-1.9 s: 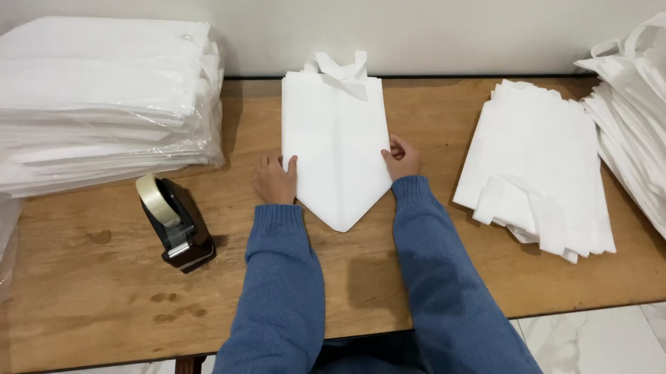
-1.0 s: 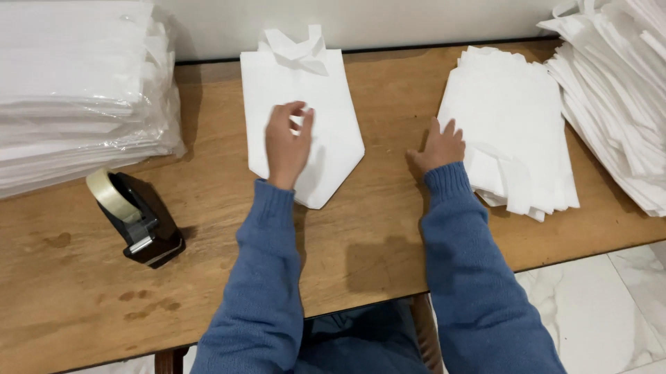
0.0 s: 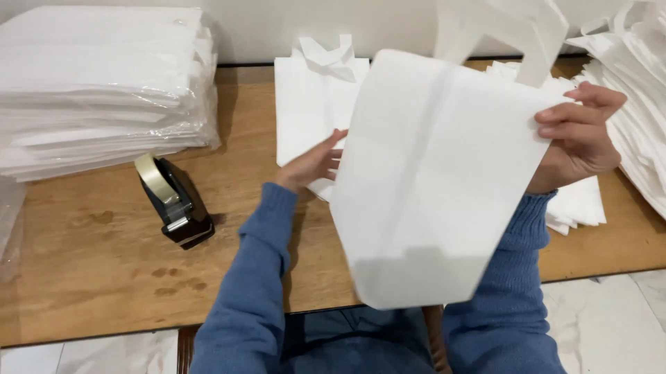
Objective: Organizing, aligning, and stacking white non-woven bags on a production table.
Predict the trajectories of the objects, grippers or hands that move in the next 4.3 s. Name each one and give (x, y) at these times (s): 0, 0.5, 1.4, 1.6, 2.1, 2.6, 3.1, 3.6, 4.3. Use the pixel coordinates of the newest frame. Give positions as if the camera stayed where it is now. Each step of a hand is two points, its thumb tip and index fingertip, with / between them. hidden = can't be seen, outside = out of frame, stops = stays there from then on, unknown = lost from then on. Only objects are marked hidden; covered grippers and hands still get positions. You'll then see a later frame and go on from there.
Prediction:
white non-woven bag: (432, 177) (360, 102) (323, 122) (325, 121) (318, 67) (326, 124) (327, 118) stops
left hand: (336, 129)/(359, 134) (316, 67)/(306, 35) (281, 130)/(272, 120) (283, 130)/(275, 116) (297, 128)/(306, 114) (285, 135)/(274, 123) (346, 110)/(333, 86) (466, 161)/(442, 150) (481, 149)/(463, 156)
right hand: (557, 117)/(541, 136) (414, 111)/(430, 71) (370, 135)/(374, 120) (375, 133)/(373, 122) (378, 124)/(390, 111) (375, 136)/(375, 144) (420, 121)/(428, 117) (452, 188)/(451, 183) (461, 186)/(465, 183)

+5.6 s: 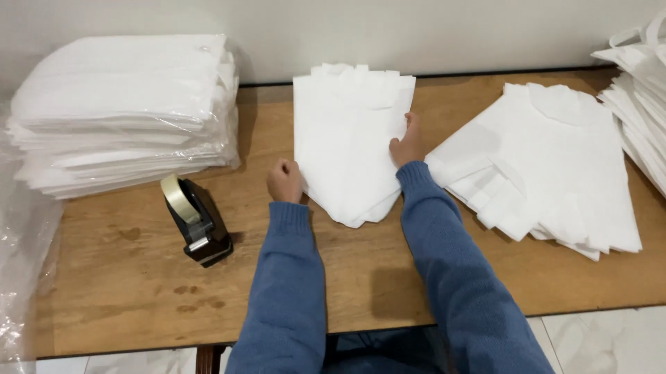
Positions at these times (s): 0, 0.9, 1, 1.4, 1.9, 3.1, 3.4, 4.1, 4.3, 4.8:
small bunch of white non-woven bags: (352, 142) (349, 148) (350, 148) (344, 148) (342, 144) (330, 108) hidden hidden hidden hidden
white non-woven bag: (505, 156) (505, 156) (505, 156) (505, 156) (505, 156) (433, 141) (373, 117) (345, 142) stops
left hand: (292, 167)/(291, 175) (320, 166)/(300, 146) (322, 167)/(302, 147) (307, 157)/(291, 145) (298, 162)/(294, 150) (335, 144)/(339, 129) (274, 82)/(259, 61) (318, 167)/(300, 140) (309, 159)/(291, 141) (300, 156)/(290, 144)
right hand: (396, 140)/(406, 116) (397, 130)/(416, 117) (397, 131)/(412, 123) (398, 138)/(408, 134) (390, 141)/(395, 137) (507, 146)/(563, 102) (437, 119)/(440, 114) (389, 138)/(402, 125) (393, 128)/(394, 125) (405, 139)/(406, 134)

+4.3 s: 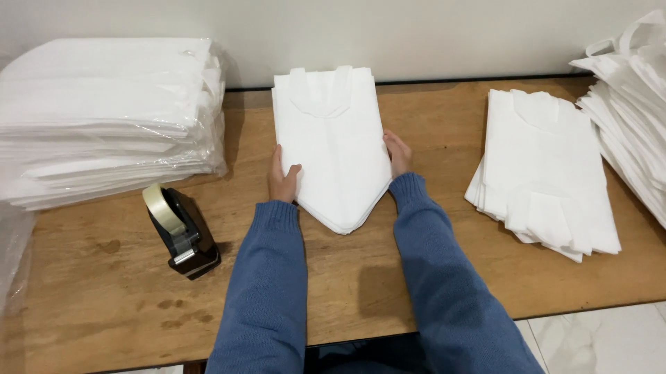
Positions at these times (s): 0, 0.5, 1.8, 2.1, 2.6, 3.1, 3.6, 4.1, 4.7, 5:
white non-woven bag: (332, 148) (331, 144) (343, 138) (343, 138) hidden hidden hidden hidden hidden hidden
white non-woven bag: (541, 168) (541, 168) (489, 106) (399, 108) (332, 148) (346, 146) (346, 146) (346, 146) hidden hidden
white non-woven bag: hidden hidden (543, 172) (543, 172) (543, 172) (543, 172) (484, 195) (433, 186) (340, 146) (333, 162)
left hand: (297, 164)/(278, 146) (288, 162)/(277, 149) (427, 121)/(432, 96) (336, 139)/(329, 115) (292, 166)/(278, 154) (376, 158)/(362, 133) (486, 266)/(459, 187) (396, 185)/(405, 158) (306, 149)/(286, 131) (296, 159)/(267, 129)
right hand: (381, 133)/(381, 130) (393, 144)/(394, 139) (528, 171)/(542, 166) (442, 148)/(457, 122) (380, 157)/(385, 149) (436, 181)/(454, 156) (489, 185)/(488, 159) (486, 184)/(532, 113) (397, 115)/(397, 103) (386, 159)/(386, 128)

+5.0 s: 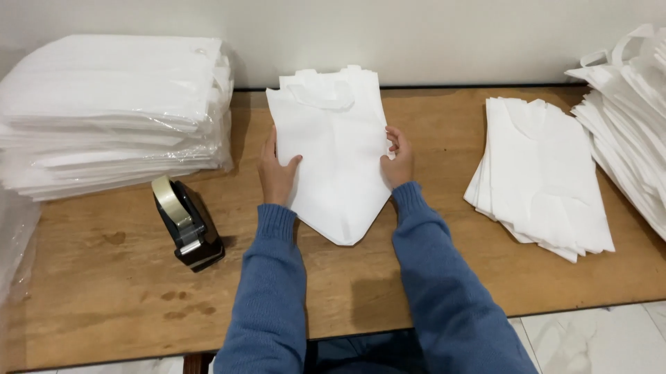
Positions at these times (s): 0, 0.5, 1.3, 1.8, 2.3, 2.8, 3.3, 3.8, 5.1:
white non-woven bag: (335, 161) (337, 169) (343, 161) (343, 145) (334, 145) stops
white non-woven bag: (543, 175) (543, 175) (543, 175) (543, 175) (543, 175) (543, 175) (543, 175) (543, 175) (480, 192)
left hand: (299, 156)/(272, 126) (285, 146)/(277, 141) (298, 147)/(285, 142) (302, 149)/(284, 134) (290, 153)/(280, 142) (293, 145)/(278, 135) (288, 149)/(277, 137) (416, 168)/(414, 154) (446, 206)/(413, 176)
right hand: (386, 159)/(387, 129) (382, 146)/(384, 135) (391, 146)/(399, 147) (392, 144)/(400, 136) (381, 145)/(386, 141) (401, 134)/(391, 132) (403, 145)/(400, 142) (476, 196)/(498, 191) (527, 208)/(562, 202)

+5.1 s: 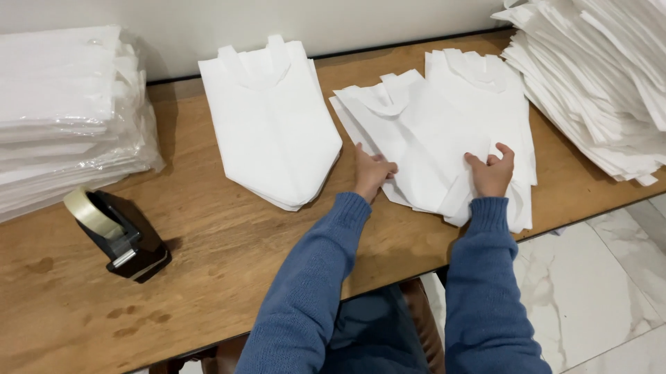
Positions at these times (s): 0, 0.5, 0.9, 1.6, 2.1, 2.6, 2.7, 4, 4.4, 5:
white non-woven bag: (427, 151) (411, 91) (291, 137) (278, 124) (270, 128) (264, 127) (264, 123) (259, 120) (259, 120) hidden
small bunch of white non-woven bags: hidden hidden (404, 147) (404, 147) (404, 147) (404, 147) (404, 147) (460, 168) (401, 203) (271, 118)
left hand: (392, 170)/(357, 145) (357, 147)/(374, 84) (233, 144)/(213, 95) (226, 162)/(222, 135) (227, 157)/(217, 150) (230, 159)/(210, 148) (229, 159)/(212, 147) (395, 193)/(380, 151) (349, 156)/(378, 129) (259, 146)/(243, 115)
right hand: (469, 158)/(500, 146) (474, 145)/(480, 149) (412, 127)/(425, 113) (343, 145)/(346, 125) (332, 137)/(336, 131) (318, 140)/(312, 126) (320, 138)/(316, 123) (390, 163)/(397, 157) (452, 173)/(455, 127) (331, 69)/(334, 69)

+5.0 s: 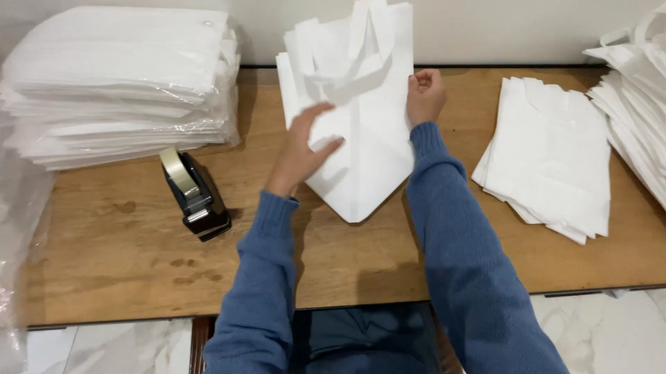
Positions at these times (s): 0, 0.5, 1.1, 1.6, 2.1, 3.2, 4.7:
stack of white non-woven bags: (333, 130) (333, 130) (339, 128) (346, 143) stops
small bunch of white non-woven bags: (352, 114) (342, 117) (343, 121) (351, 138) (345, 138) (348, 133) (338, 128)
left hand: (341, 138)/(333, 107) (346, 162)/(339, 141) (320, 146)/(288, 130) (318, 151)/(294, 139) (355, 201)/(358, 197) (359, 200)/(359, 191) (340, 181)/(343, 178)
right hand: (414, 77)/(418, 78) (385, 140)/(398, 123) (386, 145)/(399, 130) (403, 157)/(411, 141) (375, 166)/(373, 158) (364, 190)/(365, 187) (361, 209)/(360, 208)

